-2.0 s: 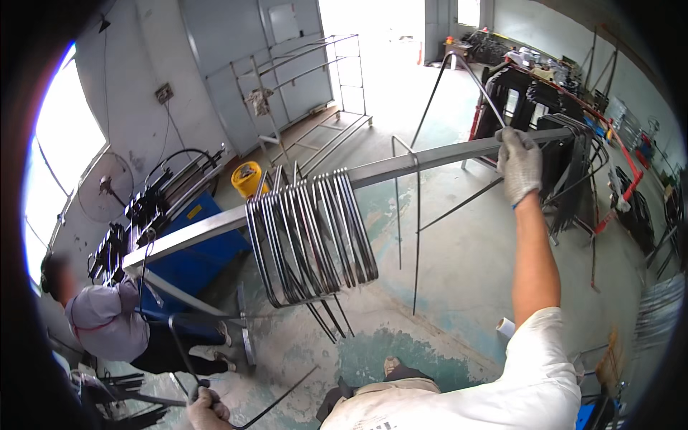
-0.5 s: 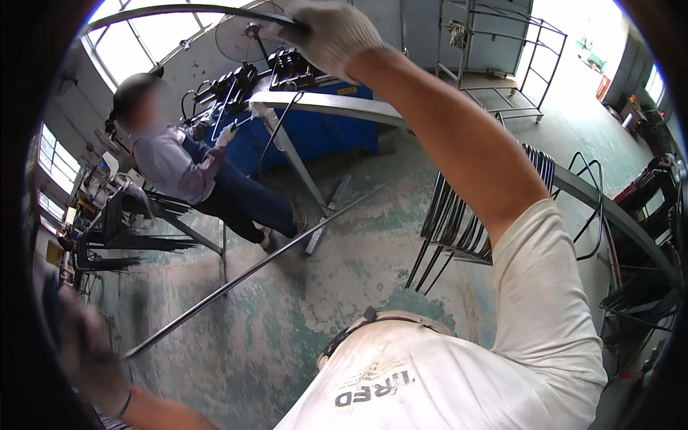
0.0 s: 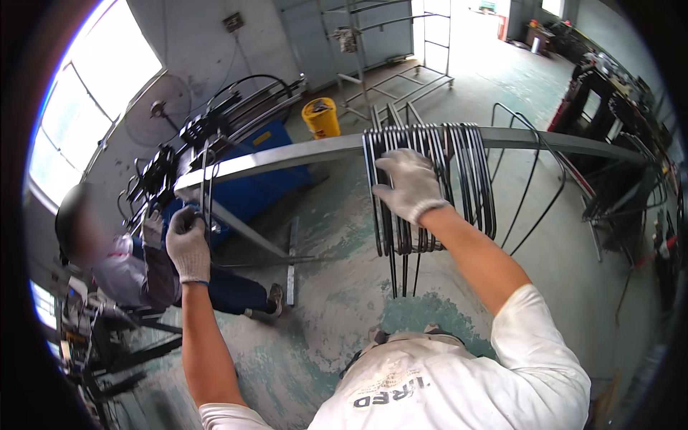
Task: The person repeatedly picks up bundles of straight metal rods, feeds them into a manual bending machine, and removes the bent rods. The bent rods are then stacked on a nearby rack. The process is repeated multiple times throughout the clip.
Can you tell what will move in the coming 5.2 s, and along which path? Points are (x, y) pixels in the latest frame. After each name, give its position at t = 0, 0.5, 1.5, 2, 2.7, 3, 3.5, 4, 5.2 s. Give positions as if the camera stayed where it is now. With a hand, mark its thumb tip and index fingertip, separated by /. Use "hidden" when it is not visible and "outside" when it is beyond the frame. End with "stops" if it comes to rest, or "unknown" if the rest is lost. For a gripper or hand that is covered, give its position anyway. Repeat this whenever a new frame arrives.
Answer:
stack of bent metal rods: (432, 188) (431, 192) (423, 193) (429, 191) (429, 191) (437, 193) (538, 176) (590, 165) (623, 169)
bent black metal rod: (561, 172) (561, 172) (561, 172) (561, 172) (550, 184) (547, 174) hidden hidden hidden
bent black metal rod: (202, 204) (257, 176) (373, 160) (373, 160) (373, 160) hidden hidden hidden hidden
bent black metal rod: (534, 167) (534, 167) (534, 167) (534, 167) (542, 188) (530, 176) hidden hidden hidden
bent black metal rod: (212, 199) (212, 199) (247, 193) (266, 168) (272, 172) hidden hidden hidden hidden
left hand: (195, 217)/(195, 209) (247, 207)/(252, 207) (234, 212)/(240, 221) (274, 166)/(269, 170) (268, 177)/(274, 190) (375, 153)/(389, 161) (486, 162)/(488, 163) (543, 172)/(537, 174) (534, 148)/(535, 142)
right hand: (379, 188)/(383, 163) (497, 174)/(490, 175) (429, 214)/(419, 219) (572, 153)/(565, 158) (553, 206)/(534, 199) (520, 199)/(518, 189) (539, 206)/(565, 183) (567, 158)/(573, 140) (634, 173)/(638, 167)

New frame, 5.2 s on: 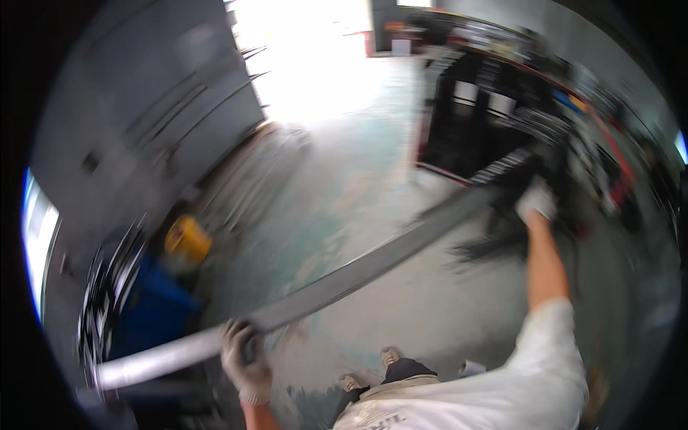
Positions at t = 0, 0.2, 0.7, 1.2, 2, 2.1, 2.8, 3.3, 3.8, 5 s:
stack of bent metal rods: (511, 193) (518, 223) outside hidden hidden hidden hidden hidden hidden hidden
left hand: (255, 339)/(253, 331) (298, 386)/(295, 379) outside unknown
right hand: (531, 194)/(537, 178) (473, 236)/(476, 201) outside unknown

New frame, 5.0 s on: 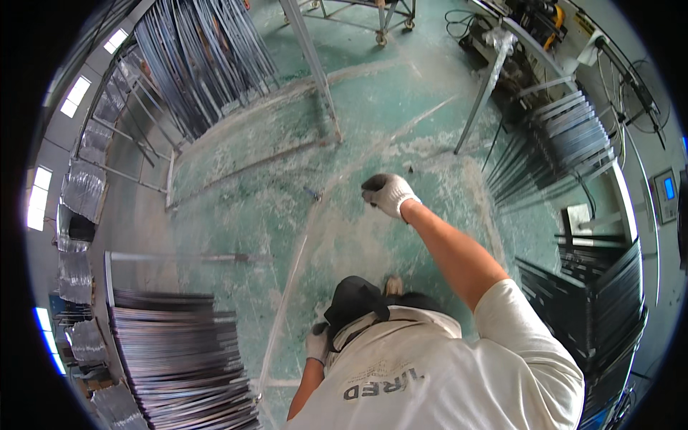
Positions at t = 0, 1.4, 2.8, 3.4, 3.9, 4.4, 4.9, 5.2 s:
left hand: (326, 324)/(325, 324) (375, 8)/(373, 10) outside outside outside outside outside outside
right hand: (365, 191)/(365, 189) (427, 32)/(429, 36) outside outside outside outside outside outside

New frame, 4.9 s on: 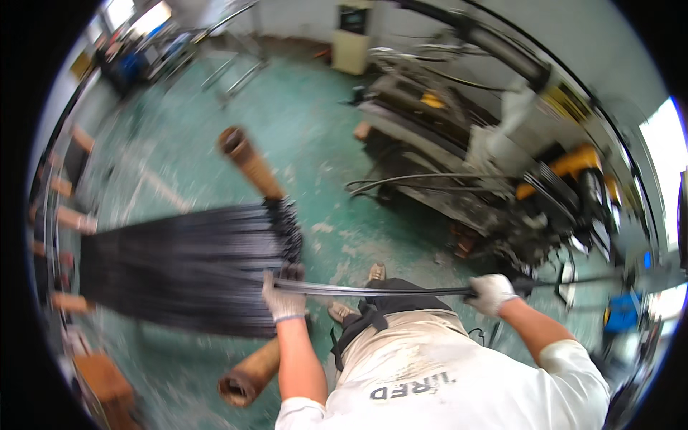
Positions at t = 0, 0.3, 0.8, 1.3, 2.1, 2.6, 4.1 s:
bundle of long black metal rods: (323, 289) (427, 277) (531, 232) (560, 207) (570, 202) (565, 208) (574, 211)
left hand: (268, 270)/(282, 267) (311, 257)/(322, 258) (500, 177)/(497, 173) (483, 115)/(485, 122) (507, 136)/(509, 142) (470, 112)/(474, 116) (352, 74)/(362, 74)
right hand: (466, 301)/(475, 292) (511, 276)/(512, 272) (554, 259)/(555, 250) (591, 241)/(586, 237) (585, 217)/(579, 214) (584, 219)/(580, 217) (511, 272)/(508, 274)

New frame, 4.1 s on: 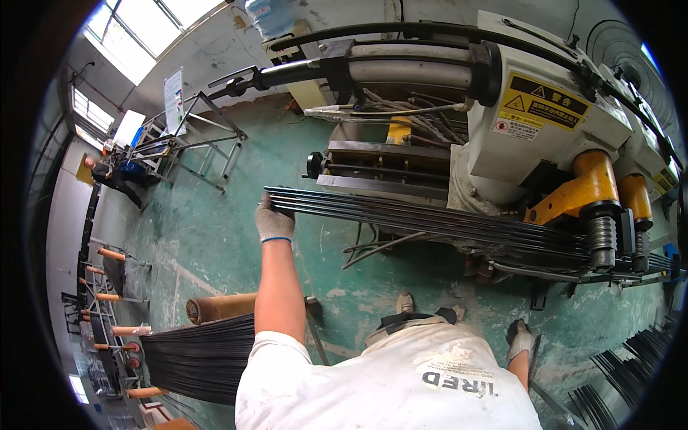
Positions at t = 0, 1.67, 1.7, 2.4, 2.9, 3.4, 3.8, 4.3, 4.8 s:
bundle of long black metal rods: (586, 249) (583, 250) (583, 250) (583, 250) (583, 250) (616, 252) (639, 275) (645, 277) (648, 280)
left hand: (262, 194)/(271, 188) (330, 267)/(346, 267) (347, 274)/(363, 276) (411, 241)/(427, 244) (361, 201)/(386, 195) (397, 141)/(406, 134) (533, 35)/(503, 22) unknown
right hand: (520, 321)/(519, 320) (520, 305)/(519, 310) (524, 303)/(523, 307) (524, 349)/(524, 352) (637, 283)/(640, 281) (650, 237)/(664, 240) unknown

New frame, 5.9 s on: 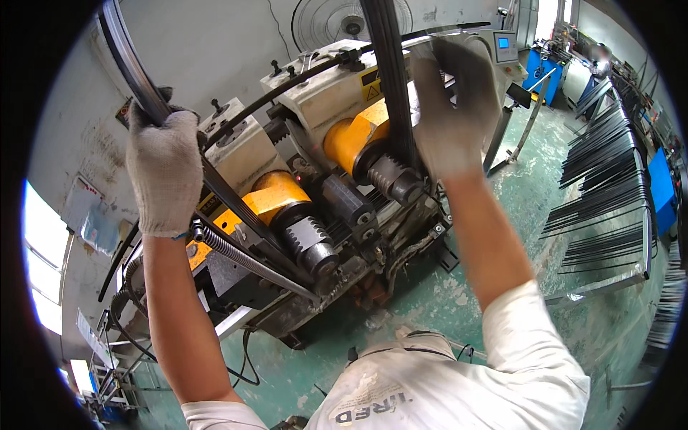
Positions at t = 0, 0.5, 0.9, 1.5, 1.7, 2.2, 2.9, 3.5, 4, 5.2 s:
bundle of long black metal rods: (360, 231) (361, 228) (359, 230) (363, 227) (370, 222) (390, 297) outside hidden hidden hidden
left hand: (180, 112)/(174, 109) (197, 154)/(192, 140) (194, 166)/(190, 156) (200, 179)/(202, 162) (189, 178)/(207, 150) outside unknown
right hand: (418, 64)/(428, 52) (388, 201)/(378, 200) (374, 200)/(370, 198) (377, 207)/(372, 197) (378, 217)/(376, 203) (402, 265)/(399, 241) outside unknown

